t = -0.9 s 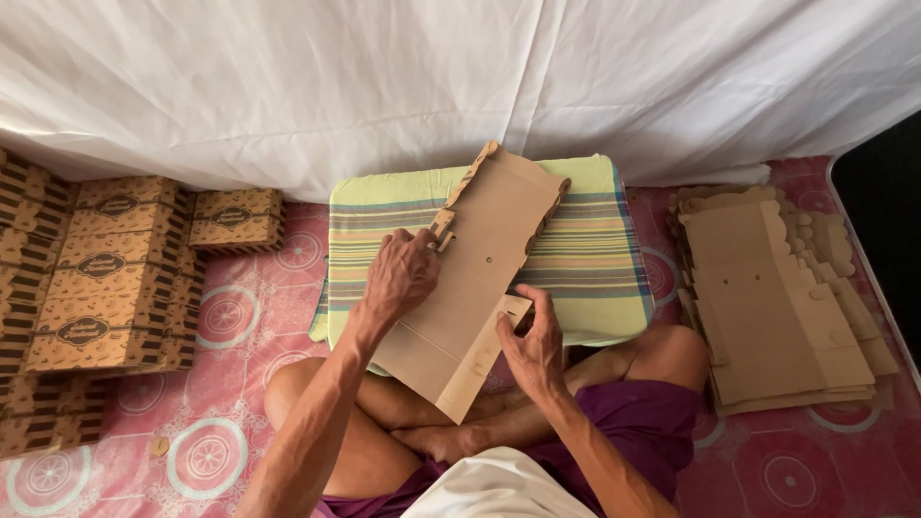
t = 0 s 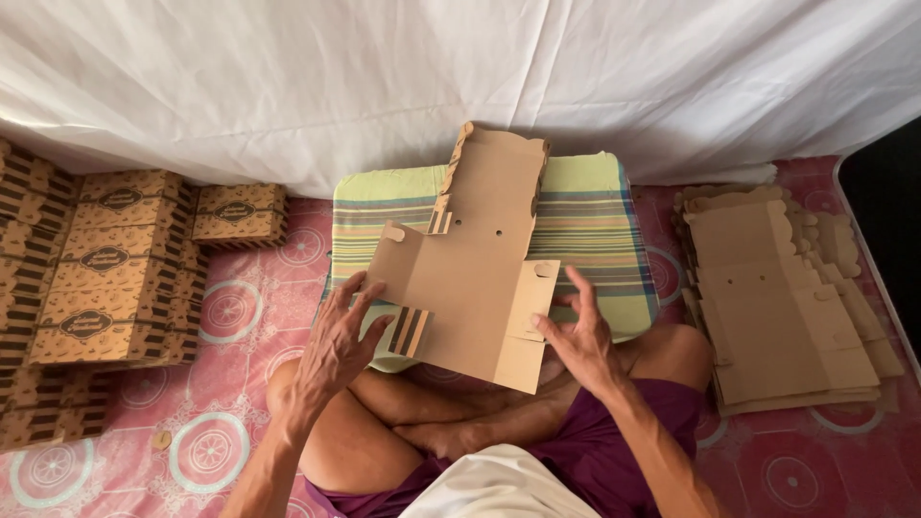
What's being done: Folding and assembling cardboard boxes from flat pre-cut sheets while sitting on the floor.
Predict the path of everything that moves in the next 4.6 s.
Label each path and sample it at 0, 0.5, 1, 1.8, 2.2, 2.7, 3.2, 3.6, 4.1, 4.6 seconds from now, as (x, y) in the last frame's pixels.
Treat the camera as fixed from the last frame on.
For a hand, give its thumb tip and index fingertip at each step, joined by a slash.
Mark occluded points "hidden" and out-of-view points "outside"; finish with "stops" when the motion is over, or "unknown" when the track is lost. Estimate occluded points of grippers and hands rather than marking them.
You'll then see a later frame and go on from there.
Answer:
brown pre-cut cardboard box blank: (476, 259) (476, 255) (477, 250) (479, 238) stops
left hand: (389, 315)/(384, 287) (373, 354)/(391, 294) (405, 343)/(386, 283) (430, 296)/(402, 262) (419, 260)/(390, 262) (468, 300)/(458, 326) (448, 282)/(447, 307) (429, 283)/(425, 291) (444, 325)/(428, 316) (449, 321)/(431, 315)
right hand: (533, 316)/(568, 264) (541, 316)/(560, 285) (535, 317)/(538, 299) (527, 298)/(546, 276) (532, 284)/(534, 296) (532, 294)/(531, 281) (463, 335)/(466, 330) (461, 329)/(465, 326) (461, 323)/(462, 304) (456, 317)/(463, 302)

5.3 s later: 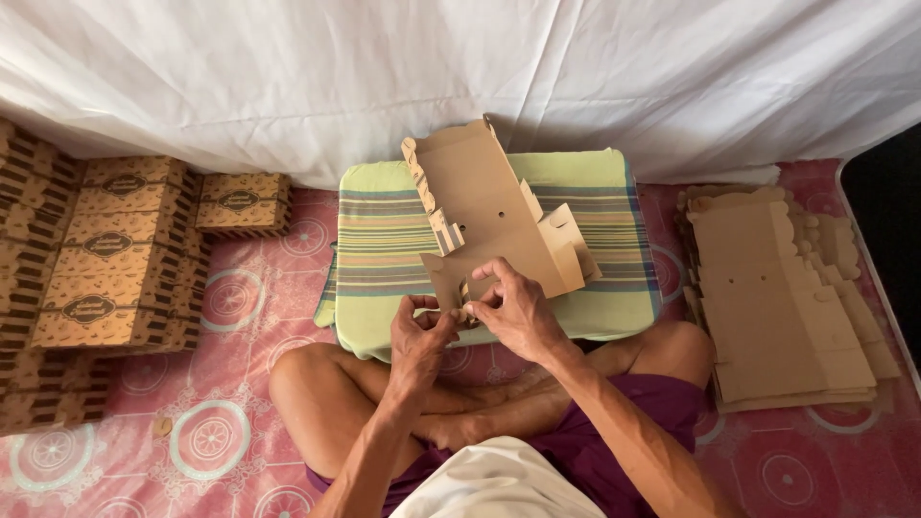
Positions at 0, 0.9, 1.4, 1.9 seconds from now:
left hand: (457, 313)/(440, 306) (455, 307)/(453, 329) (454, 306)/(457, 329) (445, 302)/(455, 319)
right hand: (474, 310)/(476, 279) (479, 307)/(473, 303) (475, 310)/(467, 304) (481, 291)/(476, 290)

